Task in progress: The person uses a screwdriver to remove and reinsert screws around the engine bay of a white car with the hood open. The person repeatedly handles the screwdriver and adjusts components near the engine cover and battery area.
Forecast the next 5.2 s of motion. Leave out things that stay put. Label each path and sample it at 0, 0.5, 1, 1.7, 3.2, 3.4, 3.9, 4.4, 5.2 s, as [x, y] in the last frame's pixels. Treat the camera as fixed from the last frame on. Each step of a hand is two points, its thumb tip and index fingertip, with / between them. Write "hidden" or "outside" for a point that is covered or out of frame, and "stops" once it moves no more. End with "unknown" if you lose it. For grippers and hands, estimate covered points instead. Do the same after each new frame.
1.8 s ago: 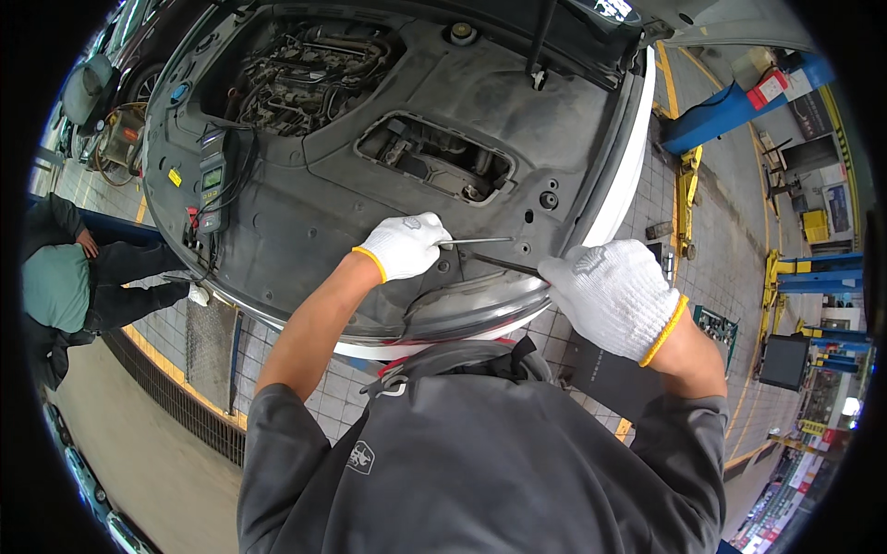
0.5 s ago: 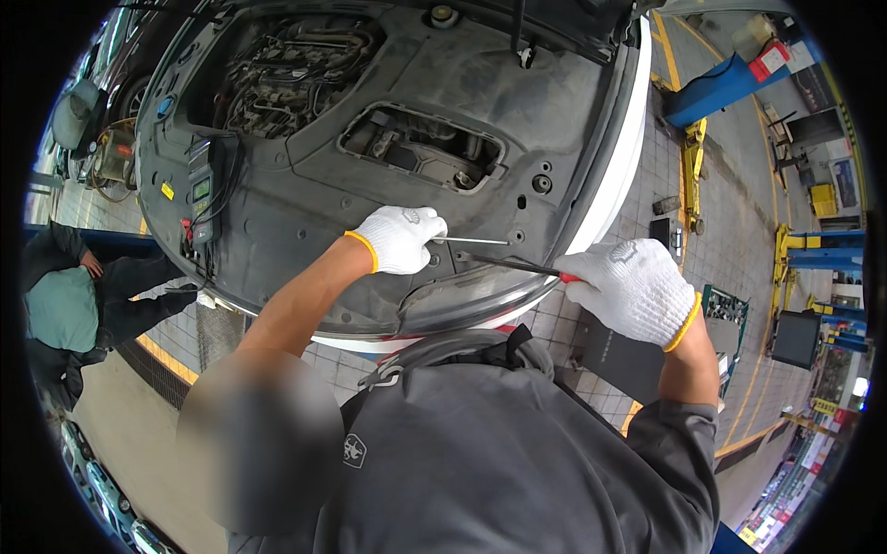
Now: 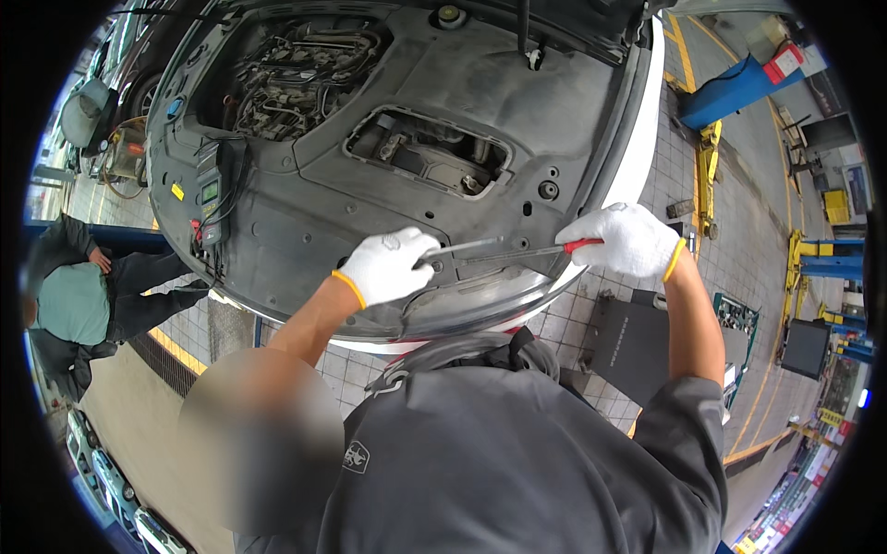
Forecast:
green-handled screwdriver: [443, 251] [444, 267] [439, 268] [429, 267] [429, 271] [420, 280] [431, 297] [433, 278] [352, 249]
red-handled clip pry tool: [541, 251] [538, 250] [528, 253] [526, 252] [489, 241] [473, 232] [493, 282] [457, 292] [374, 263]
left hand: [429, 269]/[432, 251] [434, 276]/[431, 266] [430, 276]/[427, 262] [421, 274]/[420, 262] [462, 304]/[456, 293] [457, 305]/[449, 292] [461, 325]/[448, 290] [463, 296]/[457, 286] [366, 246]/[379, 244]
right hand: [580, 255]/[568, 239] [575, 251]/[563, 241] [556, 258]/[545, 242] [554, 262]/[543, 242] [470, 279]/[466, 273] [461, 285]/[463, 280] [468, 321]/[475, 316] [456, 338]/[457, 312] [587, 50]/[583, 43]

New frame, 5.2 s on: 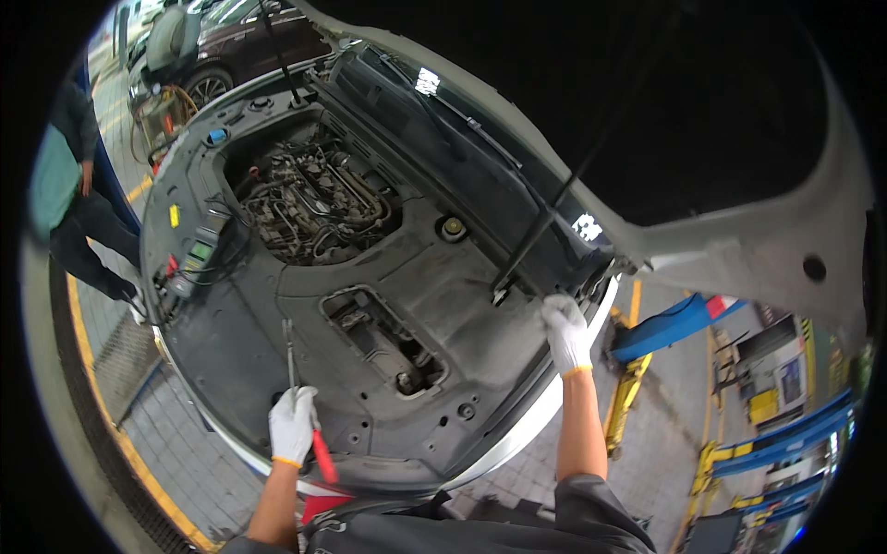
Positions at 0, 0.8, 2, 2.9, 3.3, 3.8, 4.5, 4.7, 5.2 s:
green-handled screwdriver: [292, 388] [290, 396] [329, 382] [323, 405] [303, 400] [251, 311] [306, 264] stops
red-handled clip pry tool: [305, 409] [303, 419] [340, 391] [369, 414] [343, 418] [302, 368] [283, 318] [282, 312] [294, 313]
left hand: [305, 392]/[315, 396] [302, 402]/[308, 409] [330, 393]/[335, 394] [324, 391]/[342, 414] [315, 436]/[341, 421] [251, 335]/[271, 333] [286, 281]/[301, 270] [286, 286]/[304, 274] [292, 291]/[286, 281]
right hand: [547, 309]/[546, 302] [534, 191]/[532, 179] [331, 431]/[344, 410] [333, 445]/[348, 425] [316, 442]/[318, 425] [274, 424]/[315, 399] [286, 338]/[297, 334] [285, 326]/[297, 323] [298, 323]/[312, 328]

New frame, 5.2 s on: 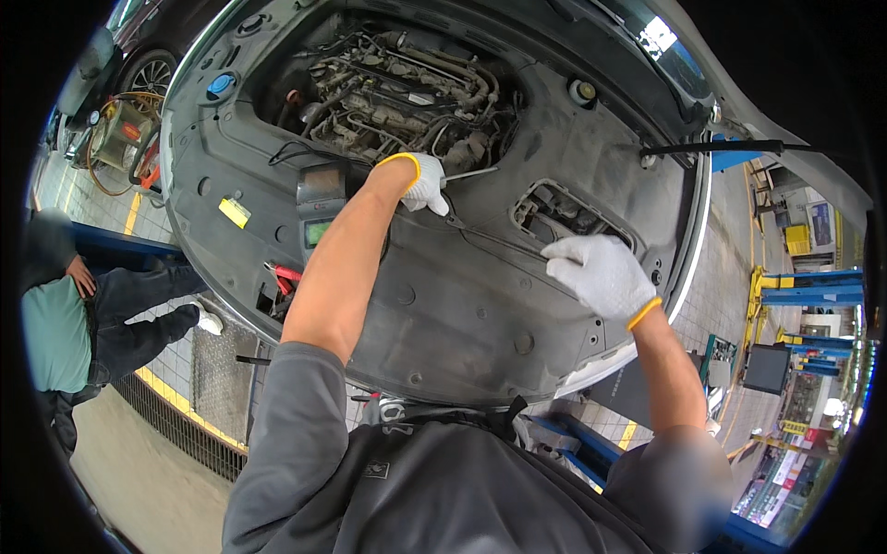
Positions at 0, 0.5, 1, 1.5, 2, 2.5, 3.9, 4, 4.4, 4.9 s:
green-handled screwdriver: [450, 177] [440, 173] [440, 167] [439, 169] [434, 171] [424, 183] [417, 160] [394, 163] [435, 184] [470, 108]
red-handled clip pry tool: [527, 251] [513, 263] [526, 252] [528, 239] [526, 236] [529, 238] [501, 236] [489, 232] [552, 268] [612, 315]
left hand: [442, 213]/[423, 204] [433, 213]/[423, 190] [431, 210]/[426, 180] [428, 208]/[419, 181] [423, 213]/[417, 179] [422, 215]/[417, 202] [402, 193]/[406, 183] [383, 182]/[385, 173] [428, 210]/[418, 197] [483, 137]/[483, 126]
right hand: [555, 265]/[552, 258] [528, 282]/[529, 271] [549, 260]/[544, 257] [551, 251]/[540, 236] [545, 248]/[541, 242] [543, 252]/[546, 252] [512, 251]/[512, 245] [499, 246]/[500, 242] [568, 290]/[565, 284] [599, 331]/[611, 326]

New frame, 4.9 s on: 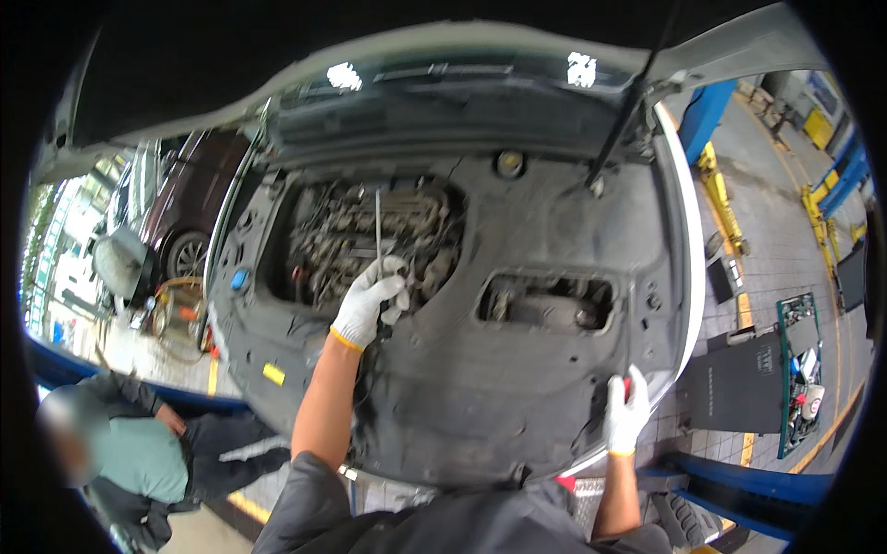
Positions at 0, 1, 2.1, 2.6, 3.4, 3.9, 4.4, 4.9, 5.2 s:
green-handled screwdriver: [380, 259] [480, 79] [462, 407] [474, 438] [471, 429] [544, 379] [525, 378] [551, 377] [563, 406]
red-handled clip pry tool: [626, 360] [610, 390] [606, 337] [548, 397] [470, 423] [481, 423] [489, 422] stops
left hand: [398, 277]/[400, 265] [496, 88]/[497, 90] [455, 445]/[452, 401] [475, 457]/[467, 434] [485, 431]/[489, 423] [514, 426]/[506, 420] [518, 433]/[510, 425] [483, 417]/[462, 398] [489, 453]/[480, 447]
right hand: [616, 382]/[632, 371] [592, 396]/[605, 390] [604, 379]/[615, 362] [570, 425]/[574, 402] [520, 449]/[507, 417] [567, 377]/[578, 362] [537, 375]/[544, 356] [602, 335]/[596, 331] [646, 327]/[631, 333]

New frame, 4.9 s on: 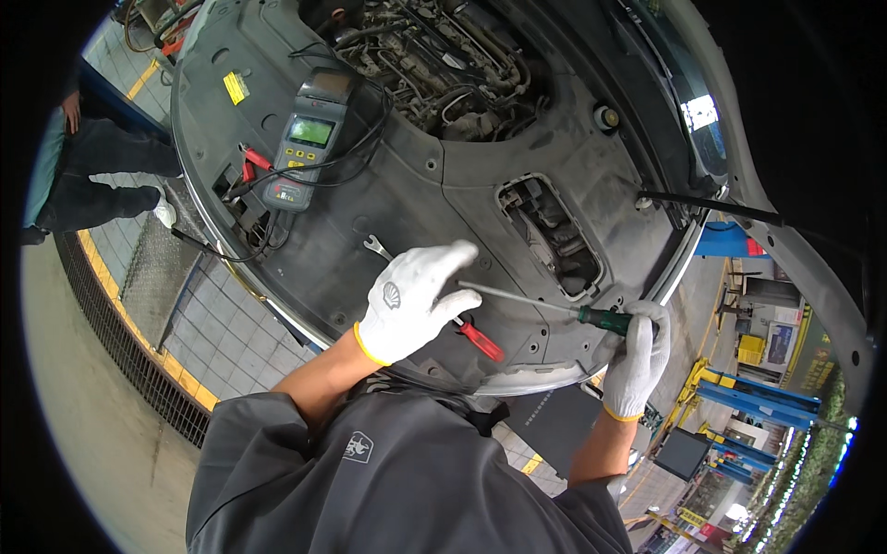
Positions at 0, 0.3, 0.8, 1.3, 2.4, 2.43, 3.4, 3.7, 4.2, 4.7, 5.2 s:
green-handled screwdriver: [561, 309] [572, 345] [579, 299] [553, 280] [533, 271] [534, 269] hidden hidden hidden hidden hidden
left hand: [477, 299]/[470, 264] [468, 344]/[459, 331] [259, 428]/[255, 393] [288, 390]/[281, 373] [494, 319]/[480, 278] [493, 319]/[480, 277] [482, 316]/[477, 280] [460, 278]/[453, 257] [431, 221]/[438, 190] [440, 189]/[455, 178] [430, 206]/[436, 179]
right hand: [638, 314]/[631, 306] [663, 336]/[644, 330] [628, 302]/[628, 299] [578, 278]/[591, 274] [543, 271]/[560, 254] [543, 272]/[560, 255] [539, 262]/[543, 245] [527, 256]/[520, 238] [519, 266]/[521, 239] [522, 257]/[534, 228] [529, 242]/[530, 222]

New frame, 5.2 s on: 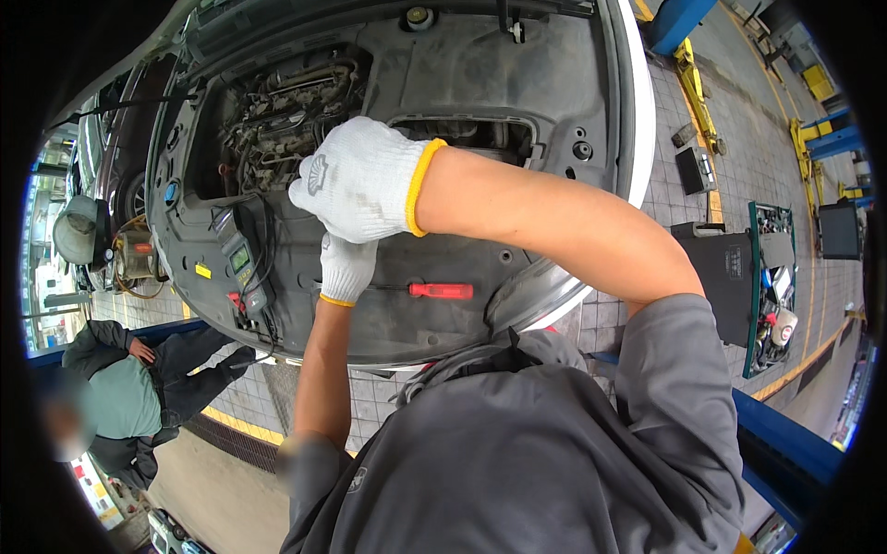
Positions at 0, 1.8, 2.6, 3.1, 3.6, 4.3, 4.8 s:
green-handled screwdriver: hidden hidden hidden [339, 218] [366, 209] [600, 193] [550, 185]
left hand: [350, 221]/[345, 199] [377, 227]/[364, 204] [380, 220]/[374, 210] [376, 216]/[370, 213] [395, 222]/[399, 218] [521, 259]/[514, 206] [524, 268]/[509, 233]
right hand: [326, 211]/[329, 193] [311, 226]/[334, 188] [223, 195]/[226, 191] [399, 165]/[419, 154] [527, 149]/[487, 167] [576, 239]/[579, 245] [544, 221]/[547, 231]

